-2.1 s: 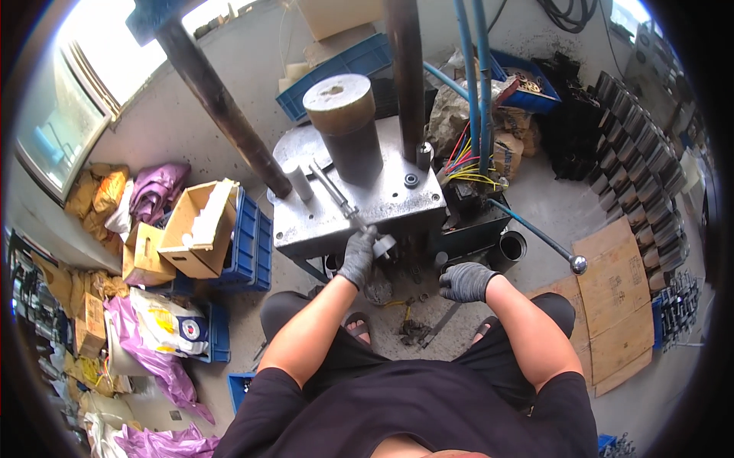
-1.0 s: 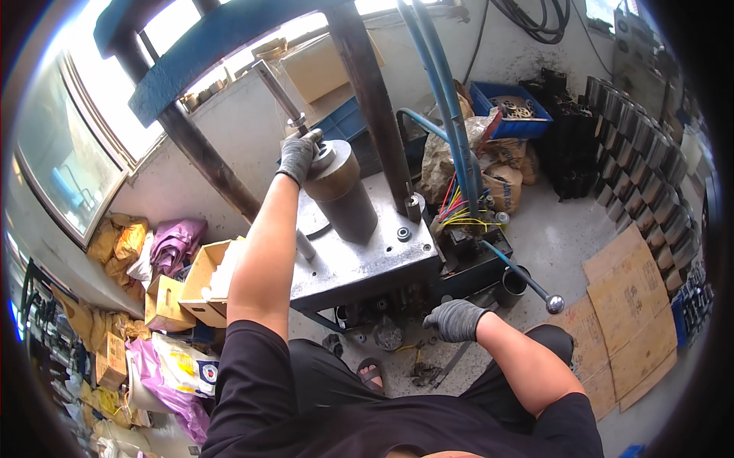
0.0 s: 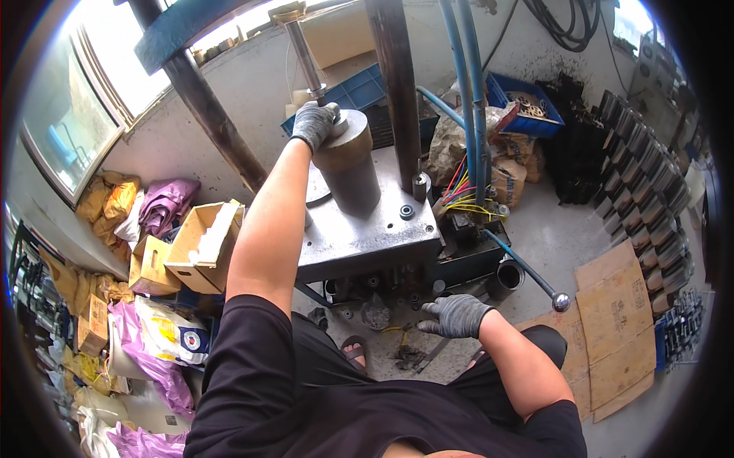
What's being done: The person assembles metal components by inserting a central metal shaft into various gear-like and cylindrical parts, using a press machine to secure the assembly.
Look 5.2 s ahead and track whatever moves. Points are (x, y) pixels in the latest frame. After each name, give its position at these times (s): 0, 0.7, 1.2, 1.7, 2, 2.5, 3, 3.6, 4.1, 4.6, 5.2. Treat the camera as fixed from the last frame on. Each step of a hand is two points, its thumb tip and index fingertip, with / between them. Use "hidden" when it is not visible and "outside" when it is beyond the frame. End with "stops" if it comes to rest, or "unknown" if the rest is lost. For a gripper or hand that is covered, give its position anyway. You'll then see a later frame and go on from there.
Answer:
blue press lever with ball knob: (524, 266) (511, 254) (507, 275) (507, 281) (505, 278) (503, 278) (507, 276) (510, 274) (525, 202) (509, 284) (509, 275)
left hand: (342, 113)/(334, 114) (336, 89)/(321, 81) (339, 91)/(323, 86) (340, 98)/(327, 84) (339, 98)/(326, 85) (339, 98)/(324, 87) (338, 98)/(326, 86) (340, 98)/(329, 86) (337, 91)/(321, 88) (321, 86)/(328, 89) (319, 92)/(328, 94)
right hand: (419, 327)/(430, 309) (524, 294)/(526, 274) (503, 339)/(518, 328) (509, 342)/(519, 339) (513, 339)/(518, 331) (515, 333)/(517, 326) (516, 346)/(516, 336) (521, 341)/(524, 335) (542, 120)/(537, 108) (505, 354)/(519, 349) (515, 338)/(526, 334)

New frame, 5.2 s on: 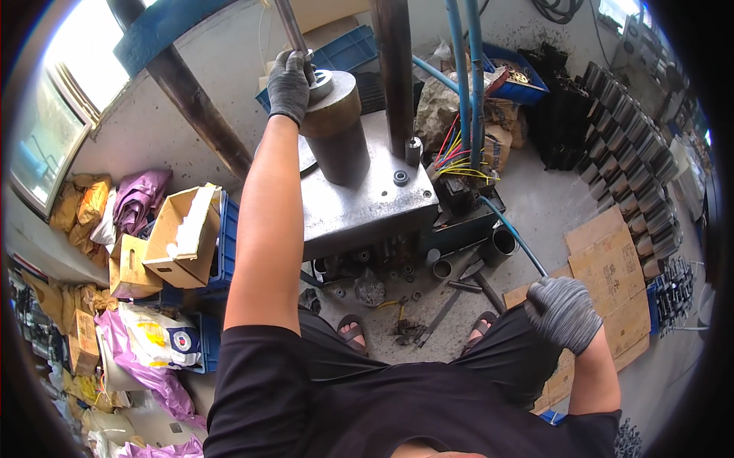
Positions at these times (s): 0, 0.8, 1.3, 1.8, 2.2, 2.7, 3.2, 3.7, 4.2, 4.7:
blue press lever with ball knob: (516, 238) (519, 239) (519, 231) (522, 164) (519, 152) (520, 150) (520, 161) (526, 224) stops
left hand: (299, 54)/(308, 55) (293, 60)/(309, 59) (295, 62)/(309, 60) (292, 61)/(306, 58) (274, 63)/(285, 56) (289, 52)/(296, 51) (263, 142)/(261, 135) (288, 172)/(268, 166) (247, 285)/(247, 282) (344, 354)/(339, 352)
right hand: (529, 303)/(538, 298) (538, 308)/(536, 295) (540, 284)/(540, 275) (534, 81)/(530, 65) (535, 63)/(511, 47) (521, 69)/(500, 32) (508, 83)/(527, 67) (490, 303)/(480, 291) (461, 298)/(452, 288) (466, 285)/(457, 276)

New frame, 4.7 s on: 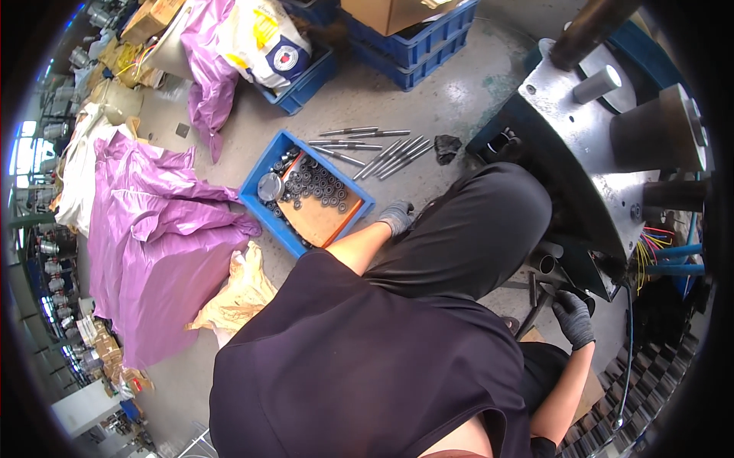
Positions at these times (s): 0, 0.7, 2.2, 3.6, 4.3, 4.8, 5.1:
small ball bearing: hidden hidden hidden hidden hidden (604, 171) (606, 216)
left hand: (416, 216)/(411, 209) (325, 209)/(320, 192) (329, 215)/(323, 197) (605, 173)/(620, 167) (593, 185)/(602, 171) (587, 184)/(593, 181) (600, 212)/(606, 203)
right hand: (554, 308)/(557, 294) (559, 312)/(562, 299) (558, 313)/(562, 301) (560, 299)/(564, 286) (558, 307)/(563, 293) (560, 300)/(565, 288) (593, 289)/(609, 277)

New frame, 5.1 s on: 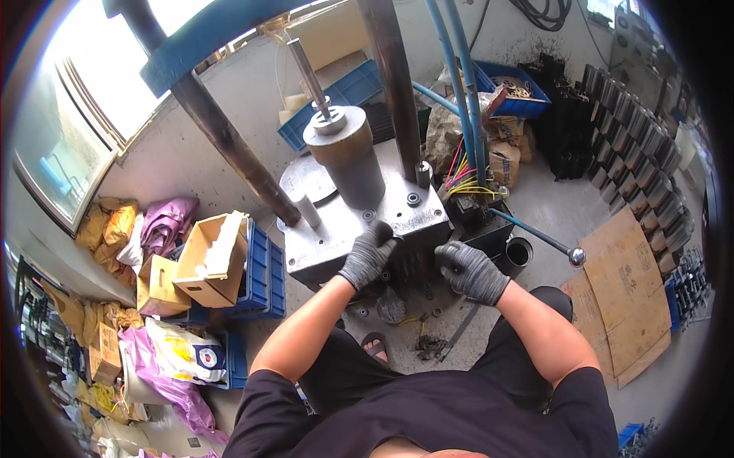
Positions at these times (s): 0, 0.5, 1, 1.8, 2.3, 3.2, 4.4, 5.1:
steel shaft with round rotor disc: (315, 90) (315, 90) (319, 89) (292, 93) (300, 84) (324, 62) stops
blue press lever with ball knob: (534, 232) (534, 232) (534, 232) (534, 232) (524, 218) (518, 197) (525, 247) (527, 246)
small ball bearing: (393, 239) (427, 243) (420, 215) (373, 153) (347, 121) stops
left hand: (393, 241)/(389, 232) (426, 241)/(426, 220) (336, 102)/(328, 96) (314, 87)/(302, 85) (325, 81)/(311, 77) (340, 55)/(333, 69) stops
right hand: (445, 270)/(438, 251) (430, 261)/(430, 245) (418, 226)/(426, 214) (433, 187)/(428, 177) (550, 228)/(539, 209) (533, 172)/(523, 139) (541, 313)/(547, 302) (545, 306)/(552, 300)

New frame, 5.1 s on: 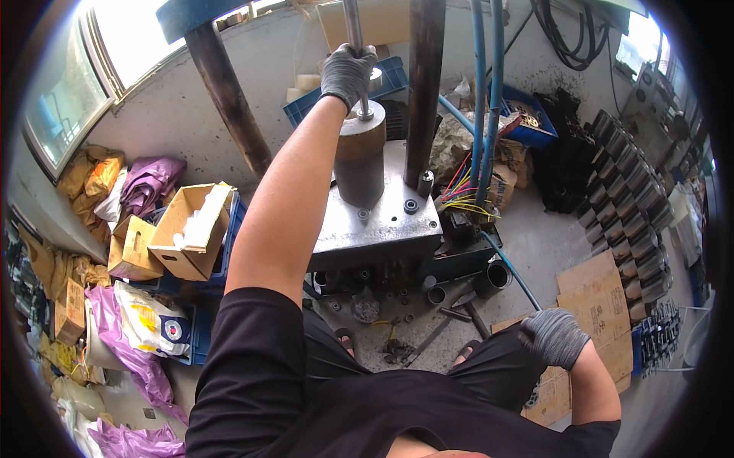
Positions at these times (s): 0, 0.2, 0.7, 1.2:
blue press lever with ball knob: (514, 274) (512, 264) (524, 217) (511, 275)
right hand: (523, 334)/(530, 329) (524, 318)/(527, 304) (534, 168)/(561, 117) (511, 336)/(522, 332)

